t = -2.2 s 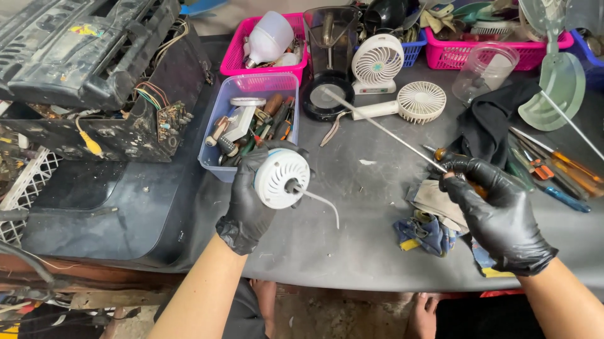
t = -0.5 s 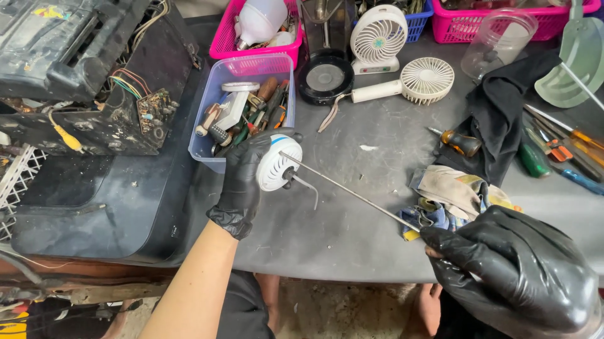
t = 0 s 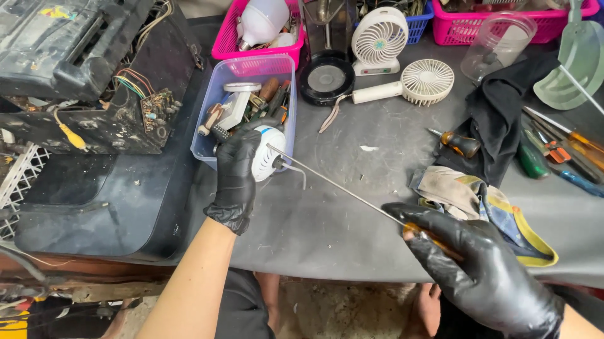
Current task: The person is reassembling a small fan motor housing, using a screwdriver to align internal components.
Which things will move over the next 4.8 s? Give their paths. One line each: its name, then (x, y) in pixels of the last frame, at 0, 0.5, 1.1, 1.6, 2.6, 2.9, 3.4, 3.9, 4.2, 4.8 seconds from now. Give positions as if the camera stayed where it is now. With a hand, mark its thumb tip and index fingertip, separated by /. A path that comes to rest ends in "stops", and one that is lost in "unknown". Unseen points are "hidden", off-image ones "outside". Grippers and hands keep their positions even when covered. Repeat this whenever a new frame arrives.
white round fan motor housing: (266, 153) (256, 155) (243, 150) (244, 150) (247, 151) (248, 150) (255, 154) (265, 163) stops
long orange-handled screwdriver: (368, 204) (346, 199) (343, 181) (345, 187) (352, 192) (356, 193) (373, 178) (409, 175) (405, 177) (404, 187)
left hand: (261, 136)/(276, 125) (251, 141)/(265, 133) (234, 133)/(245, 122) (236, 133)/(250, 124) (238, 135)/(248, 121) (240, 135)/(248, 121) (248, 132)/(253, 123) (245, 135)/(274, 132) (252, 136)/(281, 135) (258, 141)/(281, 135)
right hand: (411, 241)/(394, 211) (390, 234)/(378, 214) (392, 208)/(382, 191) (400, 213)/(398, 189) (425, 214)/(423, 193) (422, 224)/(424, 196) (428, 203)/(438, 189) (488, 178)/(496, 189) (482, 185)/(492, 185) (463, 200)/(476, 196)

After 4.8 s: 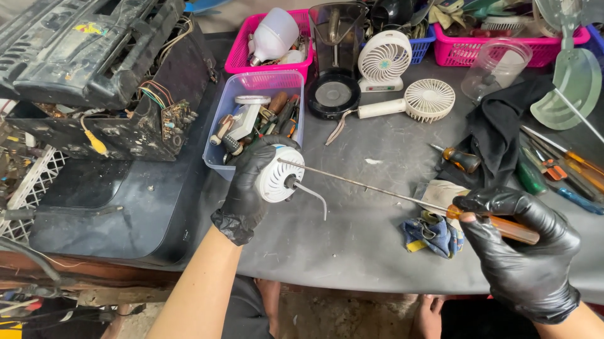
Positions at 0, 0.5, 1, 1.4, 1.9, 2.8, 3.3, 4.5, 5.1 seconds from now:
white round fan motor housing: (280, 174) (275, 172) (277, 172) (278, 173) (277, 171) (274, 170) (273, 170) (259, 163) (263, 166)
long orange-handled screwdriver: (408, 199) (398, 212) (404, 212) (406, 210) (406, 207) (402, 206) (399, 203) (358, 193) (368, 191)
left hand: (271, 152)/(292, 147) (271, 151)/(284, 147) (273, 151)/(287, 147) (274, 152)/(288, 148) (274, 152)/(287, 147) (269, 148)/(279, 144) (270, 151)/(277, 145) (259, 153)/(272, 138) (258, 149)/(270, 140)
right hand: (463, 212)/(476, 208) (471, 240)/(477, 223) (477, 245)/(516, 231) (477, 245)/(496, 226) (488, 258)/(521, 216) (474, 248)/(508, 220) (487, 233)/(491, 211) (403, 213)/(408, 222) (426, 205)/(417, 207)

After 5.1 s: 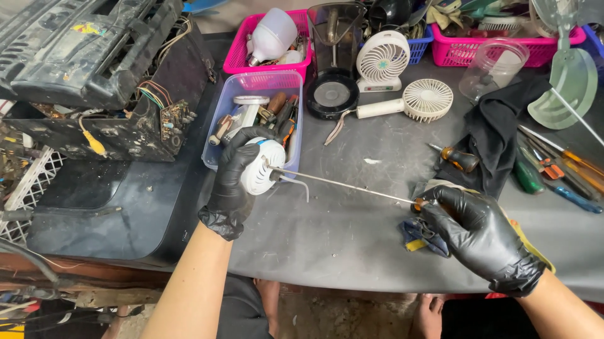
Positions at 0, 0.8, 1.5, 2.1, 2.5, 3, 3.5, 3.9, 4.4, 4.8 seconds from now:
white round fan motor housing: (263, 167) (266, 161) (332, 212) (339, 217) (337, 215) (338, 216) (334, 200) (340, 205) (336, 217) (334, 205)
long orange-handled screwdriver: (368, 191) (439, 190) (441, 187) (441, 187) (442, 189) (445, 185) (469, 149) (406, 129) (444, 135) (442, 132)
left hand: (258, 149)/(269, 141) (255, 141)/(266, 133) (341, 197)/(347, 198) (345, 206)/(344, 209) (341, 203)/(344, 207) (343, 204)/(346, 209) (338, 181)/(348, 178) (323, 181)/(351, 171) (323, 190)/(351, 175) (319, 182)/(350, 172)
right hand: (426, 205)/(417, 207) (476, 186)/(473, 188) (480, 190)/(470, 184) (478, 189)/(468, 178) (482, 187)/(471, 182) (482, 185)/(482, 182) (494, 160)/(498, 184) (393, 188)/(392, 188) (387, 195)/(386, 206) (377, 191)/(374, 195)

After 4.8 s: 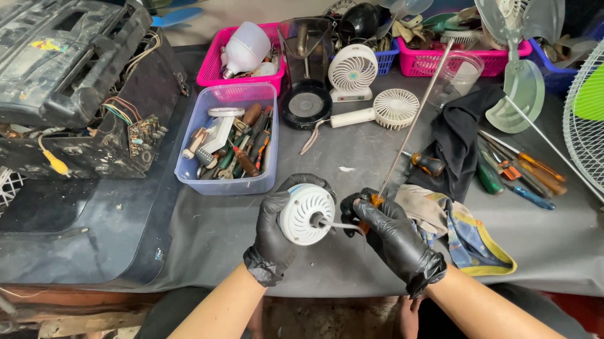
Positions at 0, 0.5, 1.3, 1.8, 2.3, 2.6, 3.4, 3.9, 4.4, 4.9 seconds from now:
white round fan motor housing: (307, 215) (328, 205) (331, 202) (313, 199) (281, 192) (274, 193) (269, 182) (252, 172) (242, 175) (231, 174)
long orange-handled screwdriver: (406, 140) (393, 142) (367, 185) (394, 194) (374, 162) (384, 146) (374, 178) (347, 194) (329, 212) (321, 211)
left hand: (290, 193)/(322, 181) (323, 192)/(322, 173) (314, 188)/(319, 178) (303, 175)/(322, 176) (266, 161)/(288, 151) (251, 172)/(289, 160) (250, 164)/(283, 152) (244, 160)/(257, 144) (241, 157)/(251, 152) (228, 156)/(237, 150)
right hand: (349, 199)/(346, 203) (314, 226)/(334, 188) (322, 216)/(351, 189) (319, 217)/(358, 197) (415, 164)/(403, 171) (437, 166)/(434, 164) (426, 183)/(429, 179) (396, 213)/(380, 209) (371, 230)/(365, 253) (376, 229)/(354, 244)

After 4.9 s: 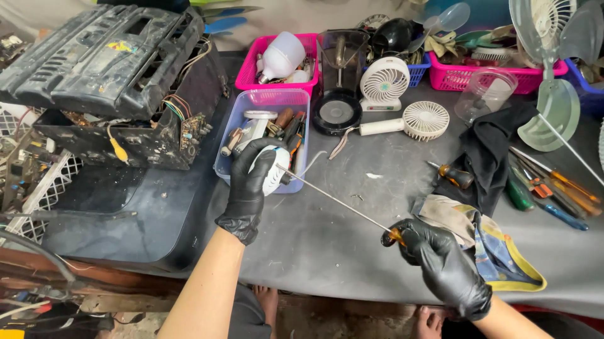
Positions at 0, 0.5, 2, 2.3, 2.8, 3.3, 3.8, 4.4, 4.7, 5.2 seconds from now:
right hand: (409, 231)/(385, 245) (386, 230)/(403, 251) (397, 235)/(402, 227) (409, 221)/(396, 227) (399, 218)/(407, 248) (416, 225)/(411, 250) (401, 221)/(417, 248) (410, 239)/(406, 255) (403, 214)/(394, 243) (394, 243)/(390, 252)

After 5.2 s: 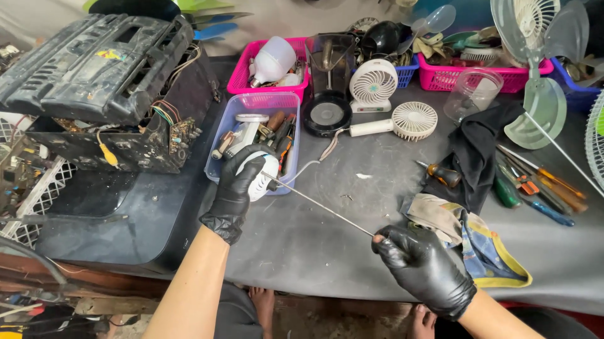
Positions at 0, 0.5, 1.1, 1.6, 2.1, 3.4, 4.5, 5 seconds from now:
long orange-handled screwdriver: (339, 216) (339, 203) (341, 210) (341, 199) (348, 203) (351, 196) (337, 203) (335, 200)
left hand: (263, 162)/(271, 155) (238, 130)/(275, 113) (262, 157)/(271, 157) (257, 153)/(265, 149) (265, 156)/(271, 154) (270, 157)/(275, 153) (256, 158)/(263, 155) (268, 155)/(273, 151)
right hand: (379, 242)/(376, 251) (388, 221)/(377, 235) (382, 238)/(382, 234) (388, 222)/(382, 225) (391, 213)/(404, 247) (396, 215)/(390, 203) (374, 229)/(377, 216) (372, 214)/(374, 236)

